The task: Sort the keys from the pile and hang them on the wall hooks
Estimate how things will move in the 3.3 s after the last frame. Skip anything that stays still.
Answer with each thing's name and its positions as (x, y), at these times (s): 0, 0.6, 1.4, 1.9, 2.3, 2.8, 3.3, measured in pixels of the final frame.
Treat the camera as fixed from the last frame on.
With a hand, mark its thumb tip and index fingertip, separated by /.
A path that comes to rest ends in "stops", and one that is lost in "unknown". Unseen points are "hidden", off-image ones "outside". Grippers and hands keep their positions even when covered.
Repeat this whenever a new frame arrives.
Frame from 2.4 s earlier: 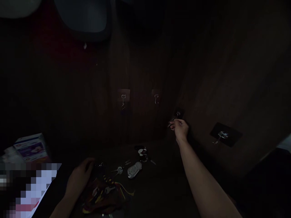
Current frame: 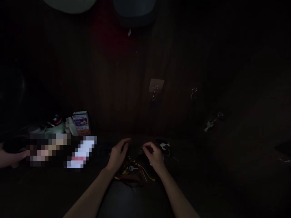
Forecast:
small key bunch with round-headed silver key: (141, 151) (139, 148) (138, 147) (139, 146) (140, 148) (141, 148) (153, 144)
left hand: (128, 144)/(131, 140) (136, 149)/(138, 151) (135, 145)/(133, 157) (135, 145)/(140, 153) (140, 150)/(141, 151) (137, 147)/(138, 154) (134, 144)/(136, 152)
right hand: (143, 147)/(143, 148) (144, 145)/(143, 143) (141, 150)/(141, 143) (144, 147)/(142, 148) (146, 145)/(145, 146) (147, 143)/(147, 145) (157, 140)/(157, 142)

